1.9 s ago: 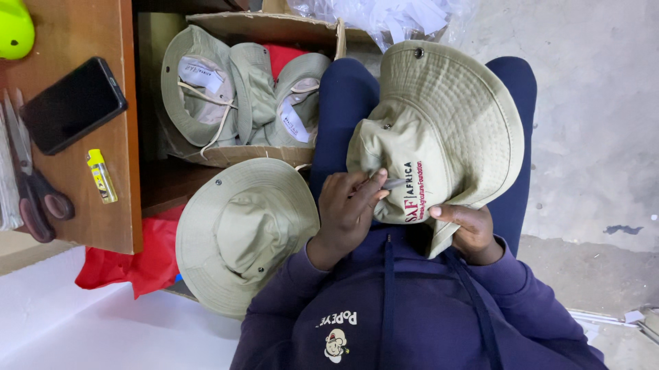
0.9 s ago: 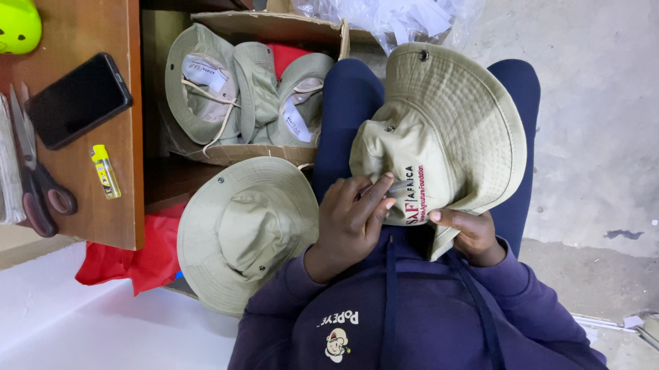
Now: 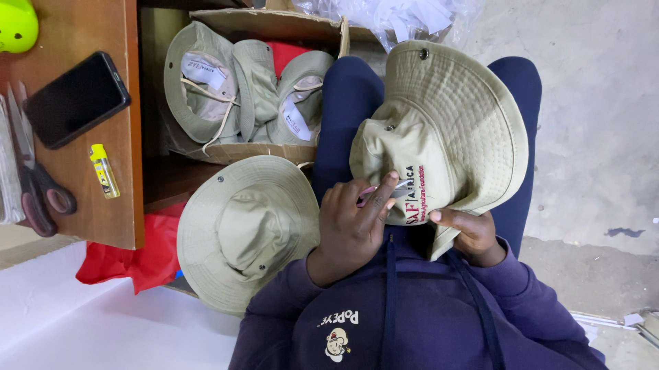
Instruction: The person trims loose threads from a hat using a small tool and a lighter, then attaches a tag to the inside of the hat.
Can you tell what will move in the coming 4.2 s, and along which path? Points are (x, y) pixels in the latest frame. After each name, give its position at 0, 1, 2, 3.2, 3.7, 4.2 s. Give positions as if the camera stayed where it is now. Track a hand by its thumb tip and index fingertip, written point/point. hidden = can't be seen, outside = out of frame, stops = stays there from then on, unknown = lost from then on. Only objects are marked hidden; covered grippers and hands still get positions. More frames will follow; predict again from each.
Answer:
right hand: (441, 222)/(442, 189) (434, 219)/(433, 187) (427, 212)/(424, 178) (438, 221)/(432, 186) (436, 217)/(433, 187) (434, 216)/(431, 183)

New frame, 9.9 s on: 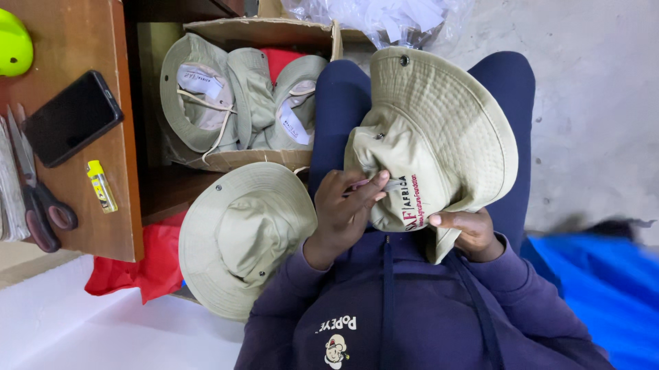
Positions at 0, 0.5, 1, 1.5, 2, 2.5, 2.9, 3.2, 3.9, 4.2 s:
khaki bucket hat with embroidered logo: (432, 144) (432, 144) (426, 140) (419, 141) (428, 139) (433, 137) (432, 137) (430, 141) (456, 120) (454, 127)
pink thread snips: (383, 184) (385, 183) hidden hidden hidden hidden (337, 272) (280, 244) (145, 180) (83, 197)
left hand: (381, 192)/(389, 176) (380, 184)/(388, 169) (416, 281)/(409, 292) (373, 199)/(395, 174) (376, 207)/(396, 198) (347, 192)/(347, 151) (359, 258)/(390, 238) (368, 261)/(395, 253) (154, 189)/(133, 173) (86, 199)/(70, 197)
right hand: (435, 220)/(428, 183) (430, 217)/(425, 178) (422, 206)/(421, 186) (428, 214)/(427, 190) (431, 208)/(424, 183) (441, 208)/(438, 173) (436, 209)/(431, 179) (435, 213)/(434, 189) (471, 189)/(471, 151) (454, 194)/(452, 146)

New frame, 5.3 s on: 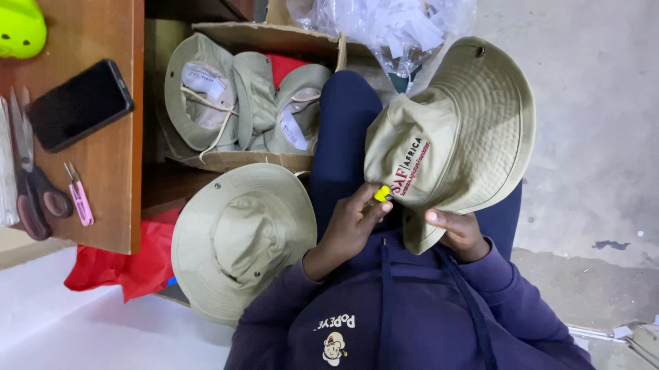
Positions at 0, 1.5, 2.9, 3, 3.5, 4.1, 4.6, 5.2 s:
khaki bucket hat with embroidered logo: (451, 144) (436, 141) (426, 148) (426, 146) (429, 145) (420, 142) (417, 131) (341, 145)
yellow lighter: (379, 197) (370, 189) (358, 186) (358, 185) (362, 189) (252, 146) (101, 179) (107, 182)
left hand: (391, 206)/(390, 194) (361, 175)/(373, 203) (345, 167)/(362, 199) (347, 167)/(364, 197) (350, 170)/(364, 202) (256, 144)/(263, 132) (102, 174)/(53, 178) (355, 190)/(354, 175)
right hand: (430, 214)/(425, 180) (377, 221)/(380, 212) (391, 236)/(403, 237) (399, 230)/(394, 225) (398, 227)/(392, 202) (436, 213)/(427, 184) (408, 201)/(407, 230) (369, 216)/(359, 208)

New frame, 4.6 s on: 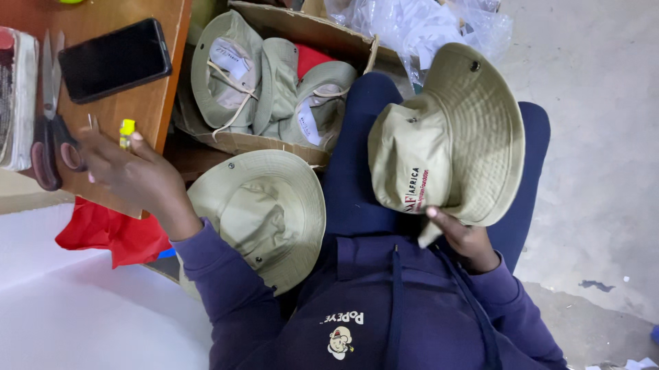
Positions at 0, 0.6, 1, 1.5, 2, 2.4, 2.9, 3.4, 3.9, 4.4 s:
khaki bucket hat with embroidered logo: (448, 144) (368, 146) (366, 144) (351, 149) (343, 155) stops
white embroidery backing paper: hidden (390, 180) (392, 183) (389, 175) (377, 180) (368, 177) (377, 177) (378, 175) (380, 173) (381, 167)
left hand: (129, 134)/(81, 130) (373, 192)/(374, 177) (378, 177)/(376, 167) (382, 171)/(387, 171) (368, 175)/(375, 177) (362, 174)/(362, 173) (375, 170)/(372, 173) (375, 173)/(367, 174) (387, 183)/(383, 186) (376, 154)/(377, 151)
right hand: (428, 211)/(421, 240) (386, 219)/(377, 211) (399, 216)/(386, 208) (392, 177)/(400, 164) (391, 179)/(395, 168) (388, 177)/(390, 168) (376, 178)/(391, 175) (373, 178)/(389, 173) (381, 179)/(391, 175) (386, 181)/(392, 174)

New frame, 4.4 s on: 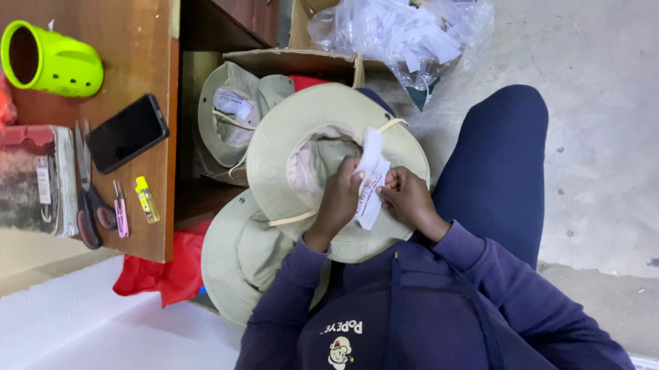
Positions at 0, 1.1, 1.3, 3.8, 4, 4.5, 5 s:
khaki bucket hat with embroidered logo: (337, 172) (336, 171) (335, 169) (343, 272) (344, 243) (442, 146) (433, 153)
left hand: (360, 169)/(363, 165) (375, 181)/(361, 172) (376, 181)/(363, 175) (354, 99)/(347, 94) (379, 106)/(379, 108) (387, 208)/(378, 204) (394, 180)/(387, 177)
right hand: (381, 191)/(386, 183) (378, 175)/(385, 164) (385, 176)/(391, 169) (347, 277)/(351, 275) (362, 260)/(361, 245) (425, 183)/(440, 188) (439, 168)/(451, 172)

